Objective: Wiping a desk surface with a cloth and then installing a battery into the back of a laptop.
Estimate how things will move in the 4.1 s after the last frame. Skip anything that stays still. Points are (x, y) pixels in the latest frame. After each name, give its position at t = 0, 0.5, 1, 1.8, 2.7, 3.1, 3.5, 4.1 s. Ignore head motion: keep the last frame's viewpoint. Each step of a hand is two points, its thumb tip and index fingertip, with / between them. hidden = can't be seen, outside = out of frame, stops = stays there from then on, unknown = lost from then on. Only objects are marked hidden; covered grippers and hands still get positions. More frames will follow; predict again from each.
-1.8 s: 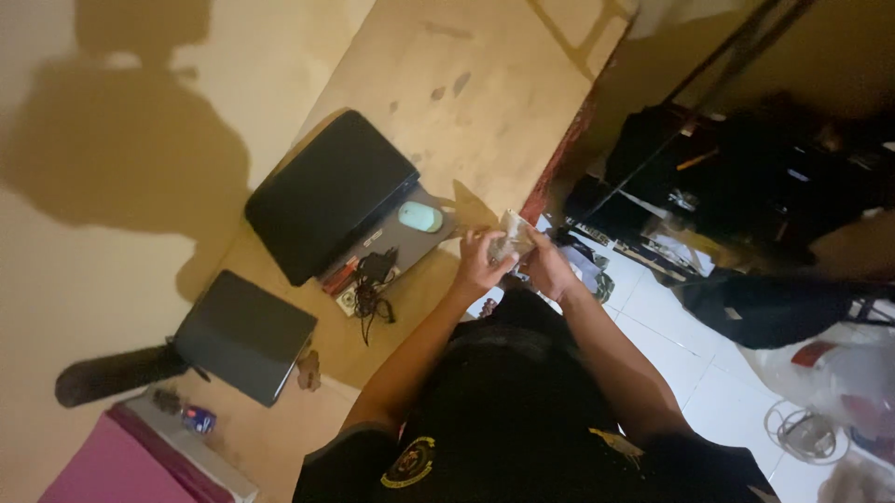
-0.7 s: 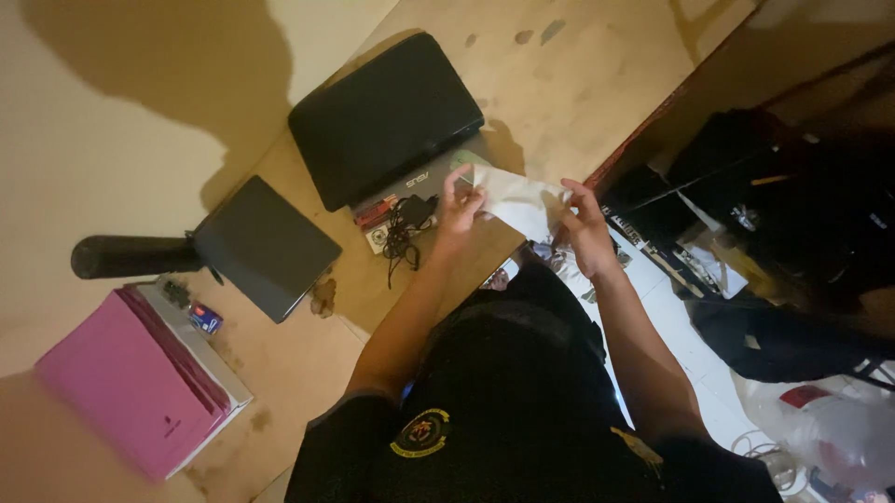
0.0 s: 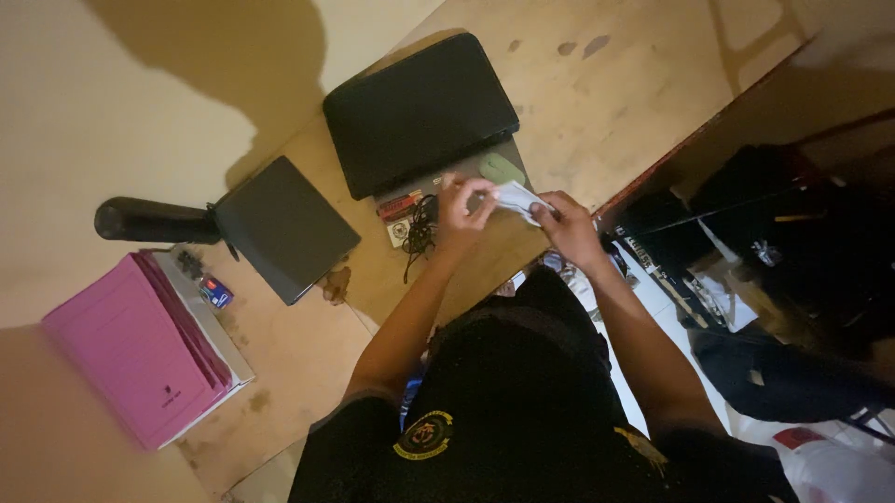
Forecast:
white wiping cloth: (519, 200) (519, 179) (472, 98) (447, 122) (472, 157) (527, 169) (565, 172) (623, 109)
left hand: (492, 196)/(491, 187) (473, 173)/(468, 160) (422, 123)/(417, 115) (430, 151)/(417, 130) (462, 152)/(461, 132) (517, 183)/(519, 158) (554, 176)/(545, 167) (566, 127)/(552, 116)
right hand: (533, 208)/(530, 204) (561, 178)/(560, 173) (523, 112)/(513, 99) (472, 141)/(467, 116) (470, 173)/(465, 149) (538, 180)/(526, 160) (584, 161)/(585, 154) (597, 117)/(611, 91)

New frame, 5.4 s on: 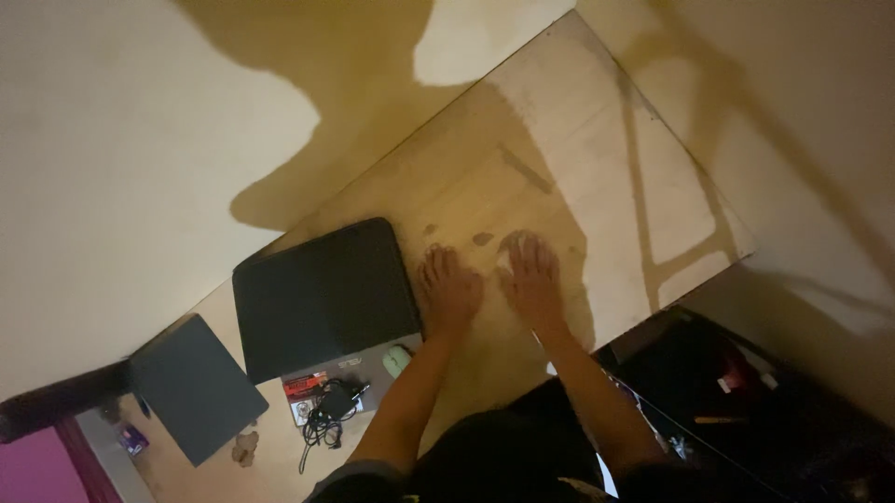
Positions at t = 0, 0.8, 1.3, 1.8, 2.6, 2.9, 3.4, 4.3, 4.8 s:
white wiping cloth: (515, 249) (614, 146) (544, 79) (443, 185) (564, 205) (519, 278) (658, 237) (504, 90) (460, 183)
right hand: (502, 269)/(511, 238) (600, 150)/(631, 118) (535, 84)/(554, 50) (433, 190)/(430, 156) (551, 211)/(577, 182) (510, 291)/(519, 261) (642, 237)/(679, 216) (497, 96)/(506, 61) (453, 191)/(451, 163)

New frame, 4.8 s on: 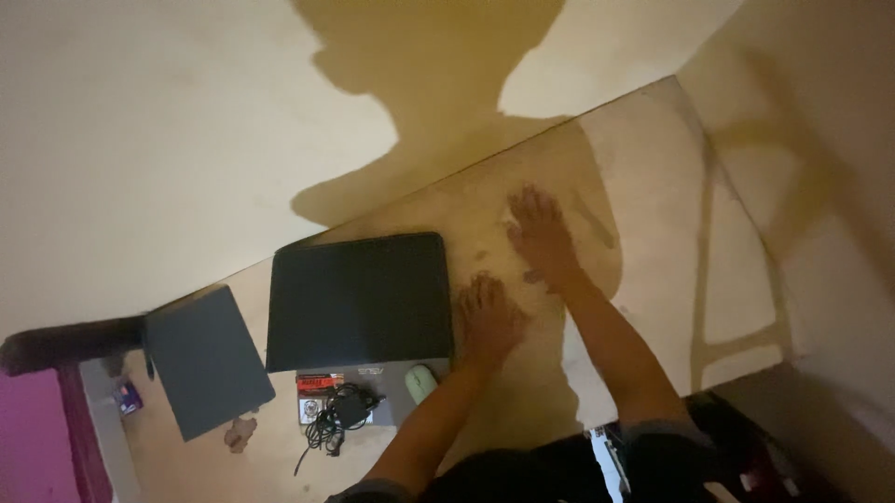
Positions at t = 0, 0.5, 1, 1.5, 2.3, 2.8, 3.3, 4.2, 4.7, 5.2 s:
white wiping cloth: (516, 218) (690, 237) (551, 341) (707, 325) (646, 157) (517, 177) (553, 220) (576, 351) (705, 283) (662, 162)
right hand: (507, 225)/(512, 197) (679, 243)/(709, 220) (544, 349)/(558, 323) (695, 324)/(732, 311) (637, 163)/(666, 134) (512, 185)/(520, 152) (542, 221)/(555, 199) (558, 357)/(570, 336) (692, 287)/(729, 268) (652, 170)/(684, 140)

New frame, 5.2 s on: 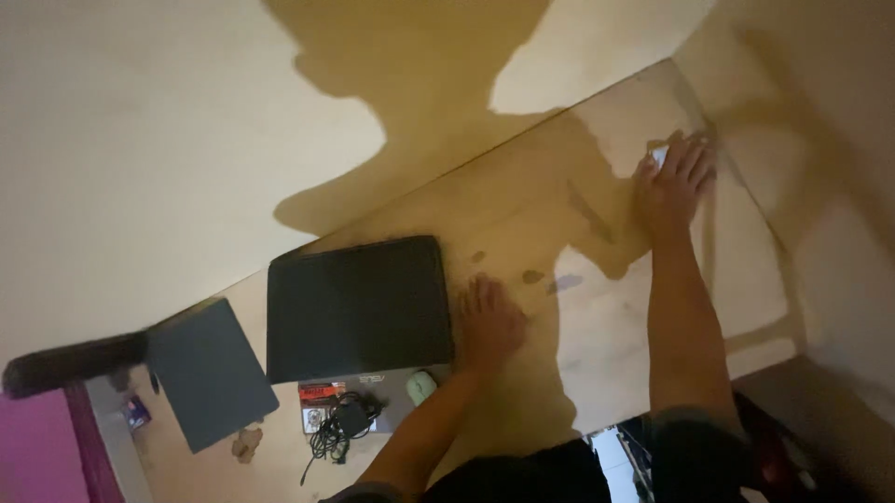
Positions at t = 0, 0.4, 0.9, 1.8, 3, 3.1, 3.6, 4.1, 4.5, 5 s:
white wiping cloth: (660, 156) (550, 147) (539, 212) (647, 333) (534, 194) (523, 219) (552, 335) (484, 333) (465, 291) (450, 299)
left hand: (519, 310)/(497, 280) (520, 309)/(500, 279) (518, 310)/(498, 283) (509, 312)/(489, 283) (517, 312)/(497, 284) (515, 313)/(495, 285) (505, 318)/(499, 290) (362, 325)/(357, 310) (300, 326)/(283, 316) (285, 314)/(281, 313)
right hand: (650, 165)/(683, 132) (544, 143)/(560, 116) (533, 215)/(541, 191) (634, 335)/(665, 307) (527, 194)/(540, 169) (519, 227)/(531, 199) (546, 339)/(559, 321) (483, 328)/(499, 310) (442, 297)/(466, 290) (411, 298)/(454, 292)

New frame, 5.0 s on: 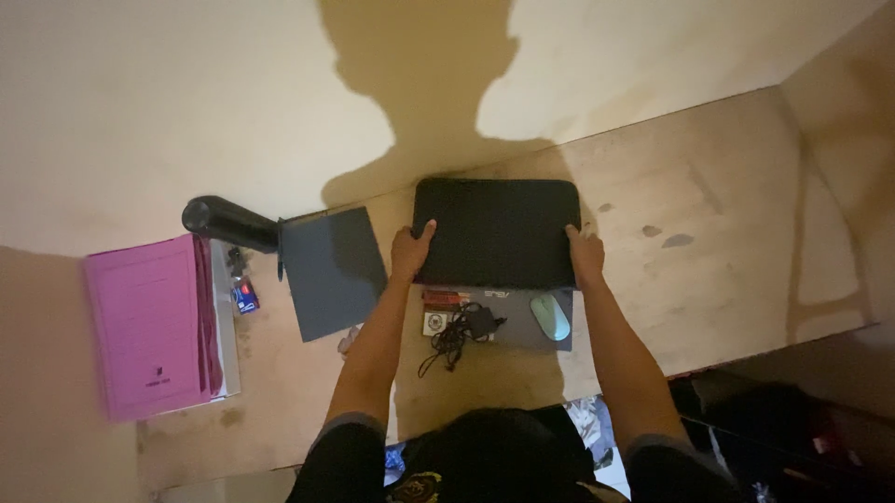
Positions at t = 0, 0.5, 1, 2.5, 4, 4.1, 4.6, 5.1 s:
white wiping cloth: (586, 232) (574, 310) (562, 389) (643, 385) (586, 369) (584, 374) (586, 407) (584, 436)
black laptop sleeve: (496, 233) (512, 304) (519, 358) (581, 424) (528, 420) (533, 426) (548, 443) (554, 459)
left hand: (436, 220)/(412, 230) (450, 292)/(406, 263) (468, 393)/(447, 333) (560, 469)/(556, 408) (493, 469)/(488, 403) (503, 486)/(498, 412) (528, 499)/(526, 427) outside/(530, 439)
right hand: (559, 221)/(581, 233) (608, 297)/(602, 293) (598, 346)/(570, 328) (654, 385)/(614, 376) (598, 376)/(583, 376) (595, 382)/(578, 377) (597, 411)/(585, 392) (612, 464)/(570, 413)

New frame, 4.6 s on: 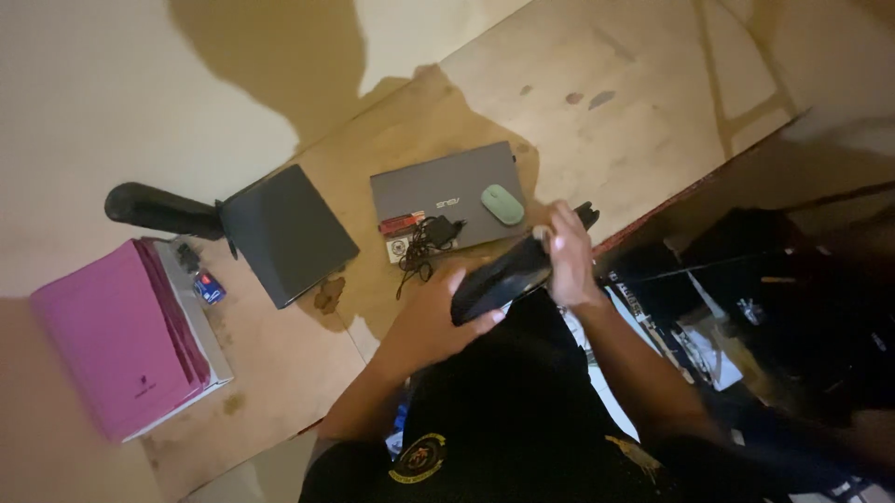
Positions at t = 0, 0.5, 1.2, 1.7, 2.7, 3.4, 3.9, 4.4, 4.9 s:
white wiping cloth: (543, 235) (543, 252) (571, 234) (583, 213) (544, 262) (555, 240) (559, 240) (560, 224) (560, 225)
black laptop sleeve: (512, 271) (519, 279) (528, 274) (528, 271) (523, 273) (525, 269) stops
left hand: (503, 318)/(489, 267) (509, 329)/(496, 275) (512, 326)/(506, 263) (506, 321)/(500, 256) (514, 330)/(511, 265) (513, 320)/(506, 264) (518, 323)/(514, 258) (512, 310)/(497, 258) (514, 311)/(500, 253)
right hand: (550, 229)/(540, 226) (571, 257)/(529, 244) (595, 231)/(555, 233) (595, 206)/(574, 218) (568, 277)/(523, 258) (573, 252)/(543, 248) (578, 248)/(541, 246) (575, 230)/(550, 229) (580, 231)/(550, 230)

